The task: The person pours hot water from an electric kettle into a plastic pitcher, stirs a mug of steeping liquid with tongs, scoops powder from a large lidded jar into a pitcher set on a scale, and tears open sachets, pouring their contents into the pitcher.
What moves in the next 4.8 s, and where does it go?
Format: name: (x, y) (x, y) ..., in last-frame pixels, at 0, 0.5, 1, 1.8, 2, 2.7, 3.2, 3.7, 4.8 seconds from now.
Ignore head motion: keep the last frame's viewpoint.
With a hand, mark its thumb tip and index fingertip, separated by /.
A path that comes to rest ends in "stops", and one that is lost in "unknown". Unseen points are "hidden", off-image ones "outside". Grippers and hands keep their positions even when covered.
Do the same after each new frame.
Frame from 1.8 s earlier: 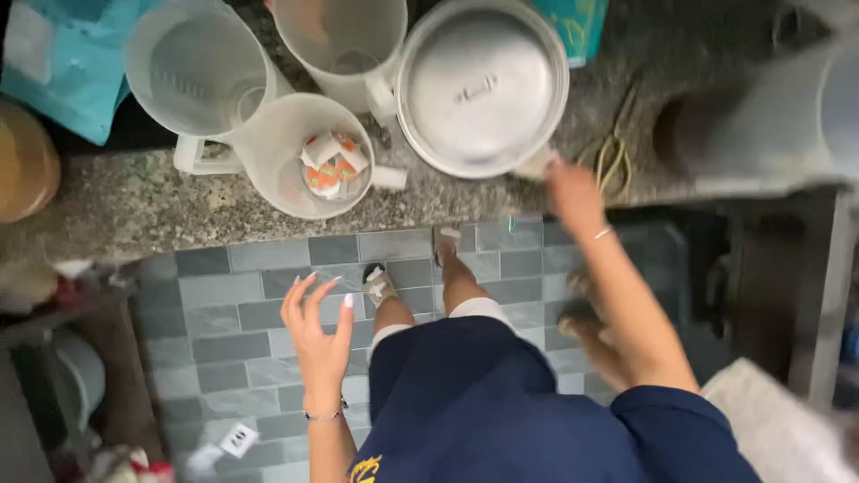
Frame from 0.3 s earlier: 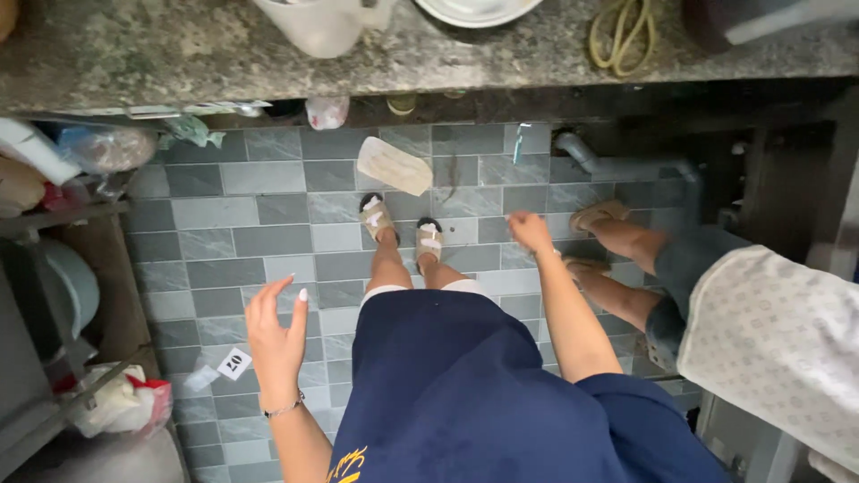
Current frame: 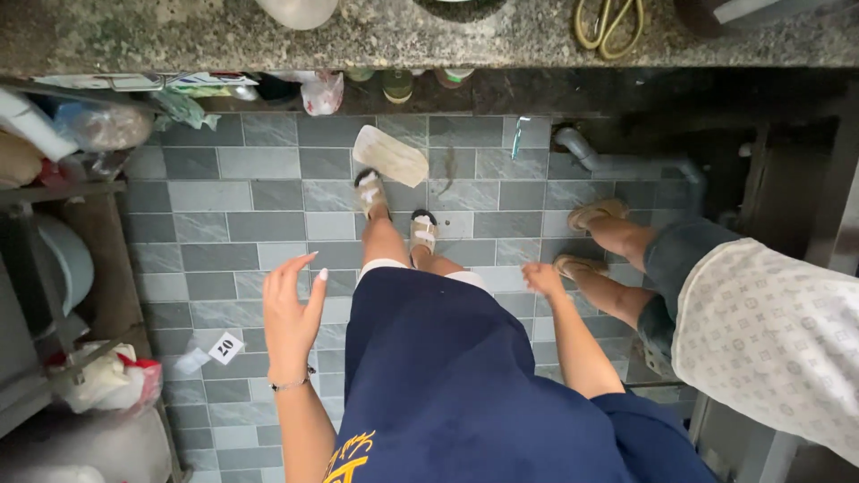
left hand: (321, 277)/(308, 257) (310, 282)/(298, 265) (300, 279)/(289, 262) (339, 285)/(327, 267) (311, 290)/(299, 275) (179, 120)/(178, 95) (205, 156)/(216, 137) (227, 160)/(236, 141) (251, 159)/(259, 139)
right hand: (526, 271)/(521, 271) (509, 248)/(509, 255) (497, 219)/(498, 219) (520, 233)/(518, 241) (504, 188)/(497, 186) (426, 292)/(426, 286) (434, 253)/(433, 248) (433, 259)/(430, 257) (455, 256)/(450, 250)

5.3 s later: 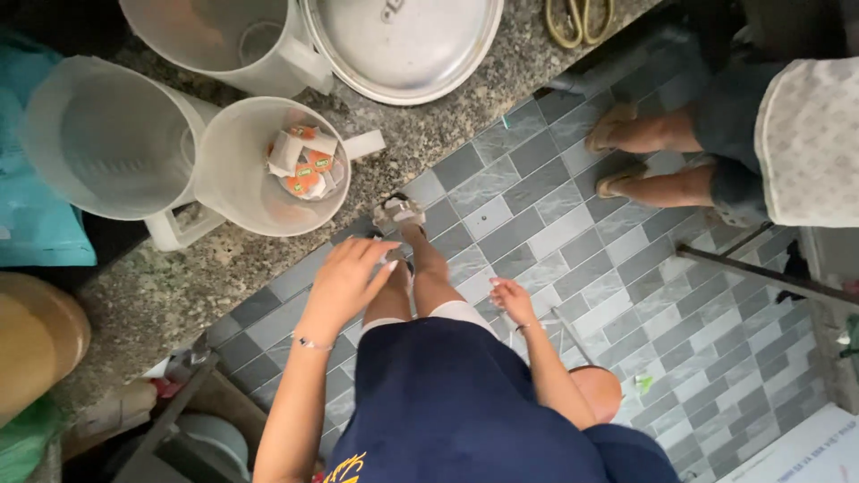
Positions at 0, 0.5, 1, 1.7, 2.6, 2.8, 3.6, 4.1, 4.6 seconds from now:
left hand: (390, 266)/(391, 245) (334, 312)/(325, 291) (353, 344)/(339, 331) (375, 313)/(363, 300) (383, 346)/(369, 330) (373, 377)/(360, 362) (321, 443)/(307, 428) (324, 439)/(311, 427) (314, 420)/(303, 406)
right hand: (497, 284)/(490, 280) (491, 248)/(485, 245) (581, 205)/(575, 206) (509, 191)/(503, 189) (546, 221)/(540, 222) (537, 226)/(531, 227) (491, 242)/(487, 244) (504, 253)/(502, 253) (504, 254)/(499, 254)

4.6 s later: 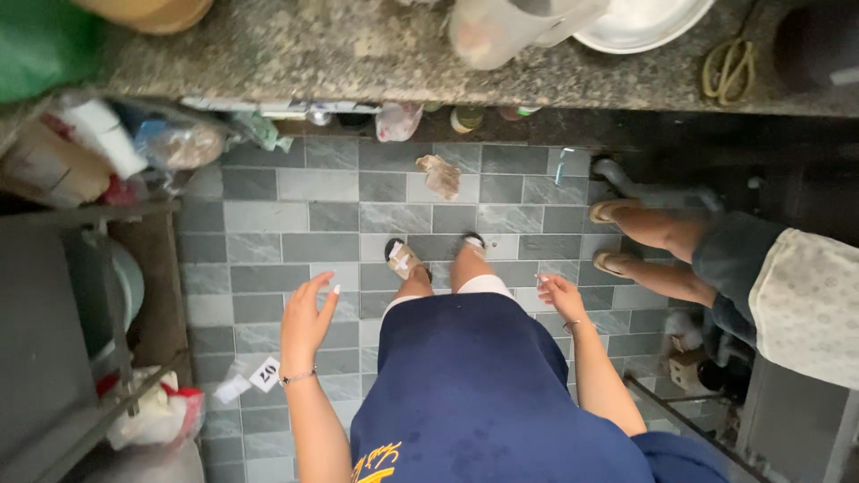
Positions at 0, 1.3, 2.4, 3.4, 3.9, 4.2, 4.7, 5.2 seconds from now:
left hand: (335, 292)/(330, 274) (362, 267)/(359, 250) (361, 238)/(365, 219) (426, 173)/(435, 164) (405, 203)/(411, 179) (281, 274)/(288, 261) (319, 226)/(325, 216) (366, 203)/(376, 197)
right hand: (545, 278)/(537, 277) (552, 324)/(548, 322) (551, 276)/(546, 277) (577, 342)/(565, 341) (583, 353)/(571, 355) (534, 235)/(531, 227) (567, 307)/(564, 303) (561, 320)/(557, 316)

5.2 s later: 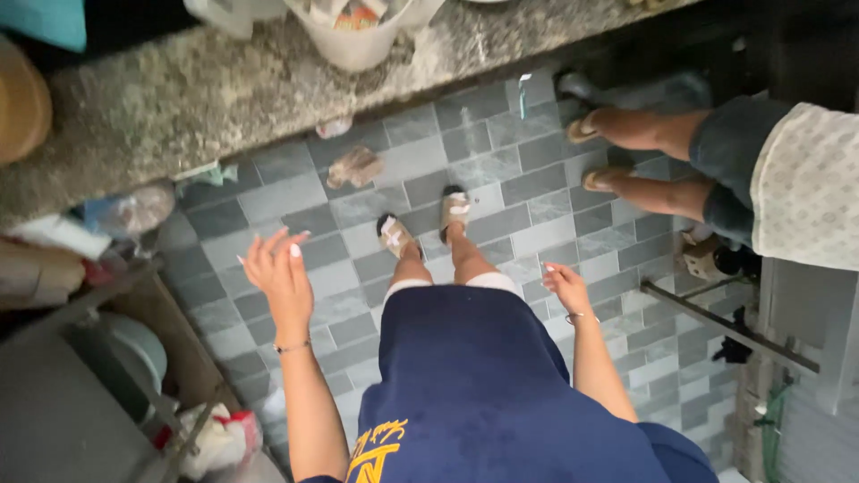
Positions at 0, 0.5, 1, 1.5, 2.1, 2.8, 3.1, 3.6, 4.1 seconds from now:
left hand: (295, 251)/(305, 238) (305, 259)/(310, 248) (339, 211)/(331, 195) (343, 174)/(327, 156) (348, 137)/(352, 130) (487, 52)/(490, 14) (495, 42)/(492, 3) (350, 60)/(335, 39) (365, 16)/outside
right hand: (550, 269)/(545, 265) (548, 237)/(543, 231) (487, 162)/(474, 153) (519, 28)/(471, 36) (494, 96)/(462, 98) (525, 83)/(527, 77) outside outside outside

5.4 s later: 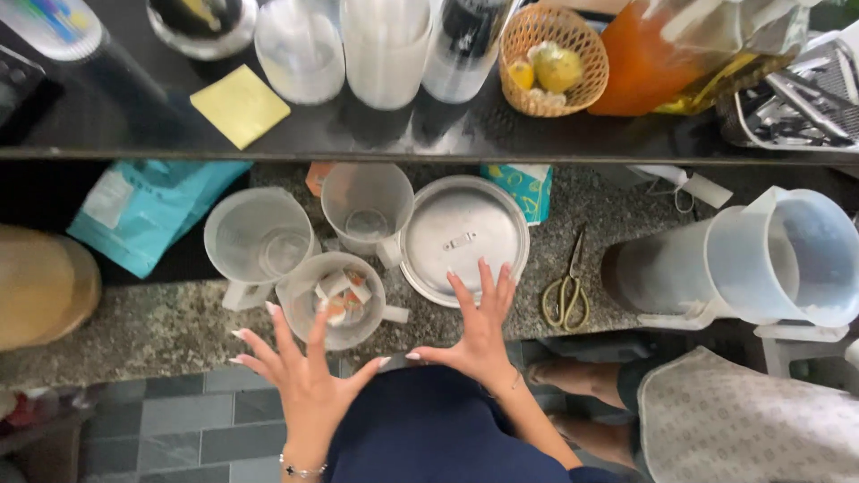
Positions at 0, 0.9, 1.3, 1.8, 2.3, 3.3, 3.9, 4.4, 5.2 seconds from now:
large stacked plastic pitchers with dark tea: (738, 262) (738, 262) (738, 262) (738, 262) (708, 251) (683, 245) (676, 237) stops
red and black electric kettle: (850, 244) (850, 244) (850, 244) (850, 244) (850, 244) (850, 244) (850, 244) (850, 244) outside
left hand: (379, 362)/(323, 309) (389, 381)/(329, 309) (410, 383)/(365, 307) (421, 389)/(399, 324) (423, 371)/(396, 320) (424, 326)/(420, 305) (566, 406)/(584, 366) (703, 408)/(710, 396) (601, 358)/(603, 350)
right hand: (411, 354)/(452, 274) (412, 373)/(448, 303) (439, 378)/(479, 316) (586, 369)/(638, 340) (632, 295)/(642, 319) (610, 308)/(606, 315) (613, 440)/(607, 374) outside outside

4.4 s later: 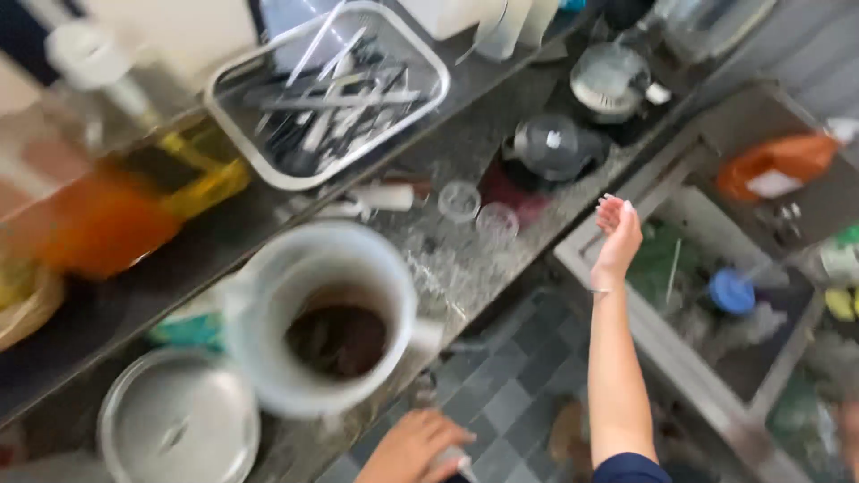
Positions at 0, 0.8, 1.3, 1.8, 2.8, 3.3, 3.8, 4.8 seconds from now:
red and black electric kettle: (540, 164) (572, 142) (685, 161) (584, 270) outside outside outside outside
left hand: (459, 468)/(467, 440) (437, 396)/(439, 381) (430, 374)/(432, 361) outside outside outside outside outside
right hand: (630, 209)/(609, 203) (648, 159)/(629, 170) (813, 223)/(768, 215) (726, 320)/(696, 305) outside outside outside outside

